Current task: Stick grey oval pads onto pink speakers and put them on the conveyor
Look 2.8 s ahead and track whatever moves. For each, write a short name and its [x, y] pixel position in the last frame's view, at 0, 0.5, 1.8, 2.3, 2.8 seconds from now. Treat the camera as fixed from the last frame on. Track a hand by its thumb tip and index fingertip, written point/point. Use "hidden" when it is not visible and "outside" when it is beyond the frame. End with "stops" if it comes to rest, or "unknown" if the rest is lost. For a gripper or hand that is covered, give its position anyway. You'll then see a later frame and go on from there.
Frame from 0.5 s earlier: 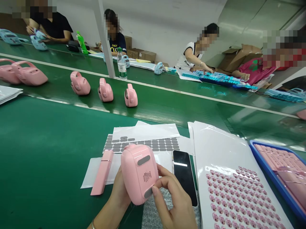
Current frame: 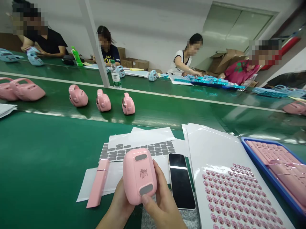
pink speaker: [140, 176] [147, 180] [168, 161] [178, 108] [173, 110]
pink speaker: [128, 104] [128, 104] [128, 104] [128, 104] [145, 107]
grey oval pad: [141, 157] [145, 159] [173, 148] hidden hidden
grey oval pad: [146, 189] [157, 193] [173, 176] hidden hidden
left hand: [141, 172]/[141, 171] [147, 175]/[148, 175] [162, 144]/[157, 141] [182, 106]/[179, 103] [144, 104]/[143, 100]
right hand: [146, 192]/[152, 160] [161, 198]/[157, 162] unknown

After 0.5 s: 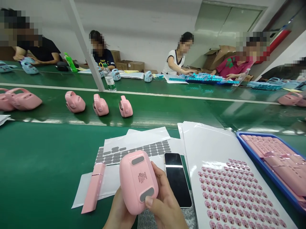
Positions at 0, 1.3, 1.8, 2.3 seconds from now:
pink speaker: [139, 182] [161, 161] [171, 108] [166, 110]
pink speaker: [126, 107] [126, 107] [126, 107] [141, 108]
grey oval pad: [138, 160] [167, 148] hidden hidden
grey oval pad: [147, 194] [167, 175] hidden hidden
left hand: [140, 177]/[142, 176] [154, 145]/[151, 142] [175, 105]/[173, 103] [137, 105]/[136, 102]

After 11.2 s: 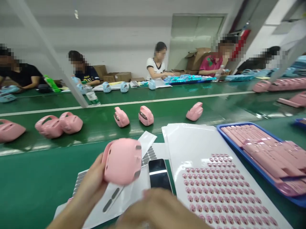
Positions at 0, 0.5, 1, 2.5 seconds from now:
pink speaker: [122, 162] [171, 109] [164, 112] [164, 112]
grey oval pad: [115, 193] [115, 193] [115, 193] [107, 195]
grey oval pad: [108, 205] [108, 205] [108, 205] [95, 221]
left hand: [116, 154]/[116, 150] [172, 105]/[172, 105] [133, 141]/[135, 137] [101, 227]/[106, 191]

